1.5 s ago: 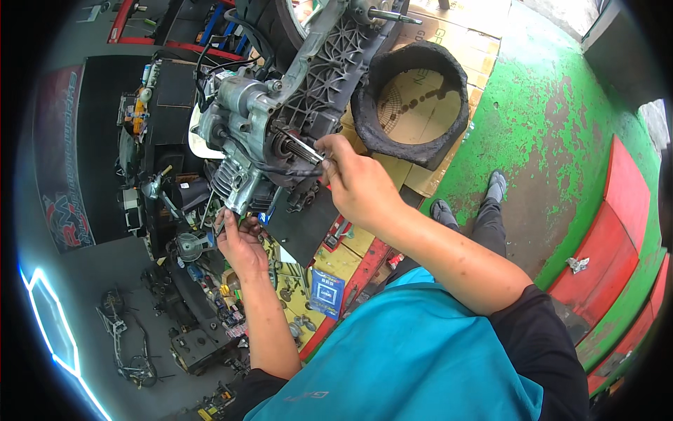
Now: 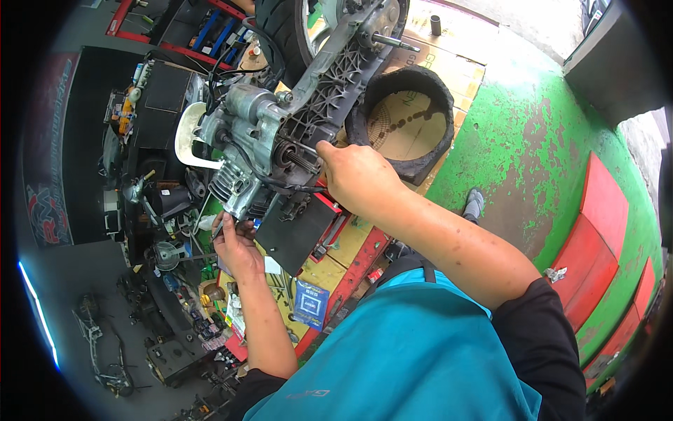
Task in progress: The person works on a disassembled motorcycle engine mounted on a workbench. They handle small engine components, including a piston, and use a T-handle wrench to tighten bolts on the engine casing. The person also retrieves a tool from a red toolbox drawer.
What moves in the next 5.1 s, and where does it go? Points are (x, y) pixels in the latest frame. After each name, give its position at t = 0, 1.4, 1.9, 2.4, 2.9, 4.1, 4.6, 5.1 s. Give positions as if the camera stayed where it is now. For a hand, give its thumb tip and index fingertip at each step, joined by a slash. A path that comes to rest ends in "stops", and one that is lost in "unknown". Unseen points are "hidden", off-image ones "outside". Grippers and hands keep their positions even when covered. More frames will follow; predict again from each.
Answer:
bent metal wrench: (305, 148) (335, 142) (440, 127) (384, 135) (338, 110) (325, 101) (335, 106) (328, 110)
left hand: (224, 215)/(225, 212) (234, 216)/(235, 211) (241, 238)/(235, 234) (344, 229)/(341, 223) (305, 138)/(312, 128) (288, 138)/(300, 134) (292, 136)/(294, 134) (295, 136)/(297, 135)
right hand: (324, 164)/(329, 162) (355, 167)/(357, 148) (443, 142)/(430, 135) (408, 134)/(396, 130) (369, 87)/(365, 85) (348, 72)/(352, 80) (353, 88)/(355, 94) (347, 95)/(349, 99)

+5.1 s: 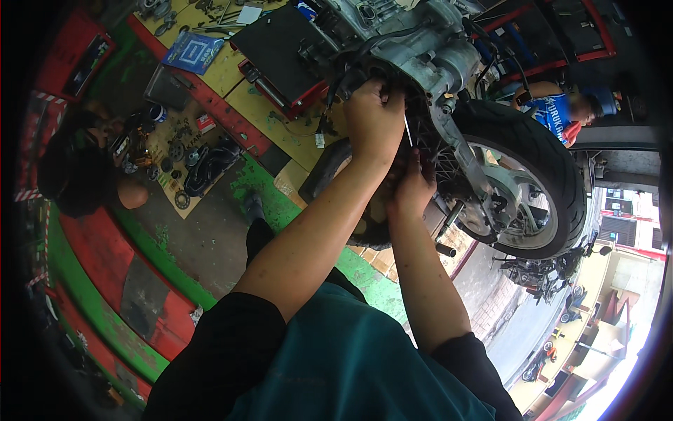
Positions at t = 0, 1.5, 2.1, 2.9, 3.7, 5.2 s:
bent metal wrench: (408, 131) (430, 138) (429, 134) (441, 132) (437, 137) (430, 134)
left hand: (397, 90)/(396, 92) (397, 86)/(398, 99) (398, 83)/(397, 93) (396, 88)/(396, 91) (399, 90)/(401, 98) (399, 90)/(414, 98)
right hand: (415, 152)/(409, 152) (458, 170)/(449, 167) (455, 167)/(447, 161) (471, 162)/(465, 160) (465, 166)/(447, 168) (456, 169)/(446, 168)

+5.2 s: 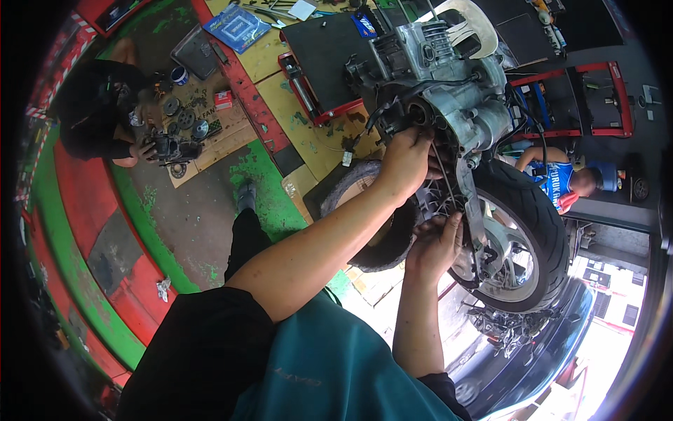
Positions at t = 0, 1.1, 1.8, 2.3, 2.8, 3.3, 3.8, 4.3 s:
bent metal wrench: (445, 179) (450, 180) (389, 233) (386, 235) (263, 112) (293, 107) hidden hidden
left hand: (430, 131)/(440, 142) (434, 125)/(444, 141) (353, 248)/(365, 230) (242, 162)/(255, 148) (173, 121)/(177, 116) (131, 276)/(134, 277) (128, 285)/(132, 285) (71, 268)/(73, 269)
right hand: (459, 216)/(450, 212) (471, 219)/(450, 221) (431, 231)/(411, 227) (365, 233)/(361, 233) (260, 131)/(269, 133) (293, 130)/(298, 127) (174, 148)/(177, 135) (73, 135)/(73, 125)

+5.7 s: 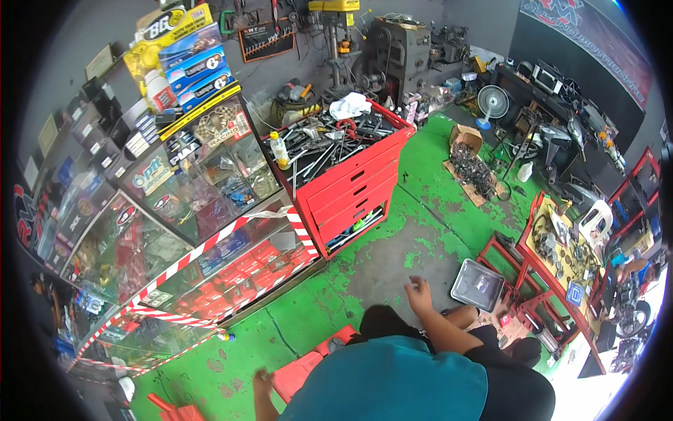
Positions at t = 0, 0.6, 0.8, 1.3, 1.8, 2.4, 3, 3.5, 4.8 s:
red toolbox drawer: (355, 219) (355, 219) (362, 220) (362, 221) (368, 233) (376, 237) (376, 237) (383, 229) (377, 221)
left hand: (275, 371)/(268, 365) (313, 336)/(305, 334) (328, 326)/(319, 325) (333, 327)/(325, 328) (342, 349)/(333, 350) (344, 365)/(336, 366) (307, 361)/(300, 360) (285, 331)/(280, 329) (352, 171)/(351, 164)
right hand: (408, 286)/(413, 278) (383, 207)/(372, 217) (383, 207)/(368, 208) (381, 205)/(369, 206) (390, 226)/(383, 237) (393, 220)/(395, 223) (386, 255)/(385, 256) (388, 246)/(390, 239) (388, 167)/(387, 173)

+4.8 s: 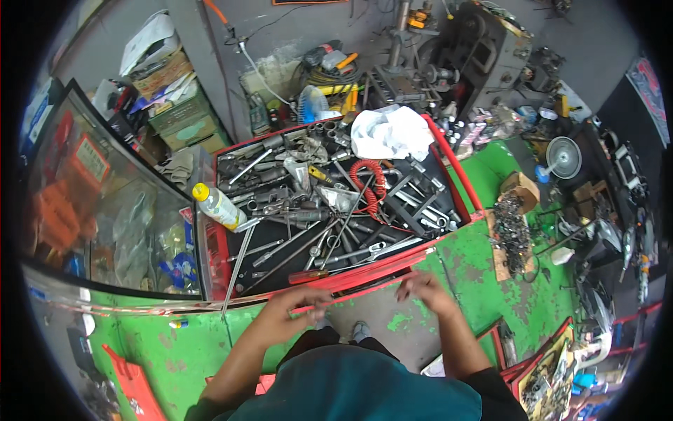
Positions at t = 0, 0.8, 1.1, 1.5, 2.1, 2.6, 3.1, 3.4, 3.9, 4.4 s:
left hand: (325, 316)/(331, 295) (381, 155)/(388, 147) (358, 118)/(371, 102) (381, 133)/(392, 106) (463, 266)/(475, 248) (519, 316)/(527, 301) outside unknown
right hand: (405, 284)/(399, 289) (404, 389)/(419, 386) (371, 420)/outside (364, 414)/(367, 419) (312, 395)/(307, 397) (264, 400)/(258, 399) outside unknown

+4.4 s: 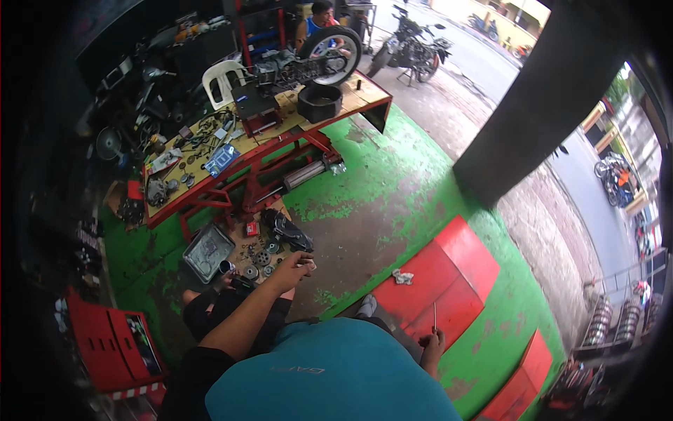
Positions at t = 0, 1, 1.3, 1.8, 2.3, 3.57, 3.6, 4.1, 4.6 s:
orange-handled screwdriver: (435, 324) (358, 137) (330, 96) (301, 75) (294, 75) (290, 76) stops
left hand: (313, 267)/(314, 260) (269, 149)/(263, 145) (274, 94)/(267, 88) (283, 73)/(281, 54) (284, 68)/(282, 53) (282, 73)/(282, 54) (282, 73)/(282, 54) (282, 72)/(282, 55) (284, 61)/(282, 56)
right hand: (435, 334)/(435, 326) (361, 145)/(360, 137) (334, 103)/(333, 96) (300, 79)/(302, 75) (295, 81)/(295, 79) (290, 84)/(291, 78) stops

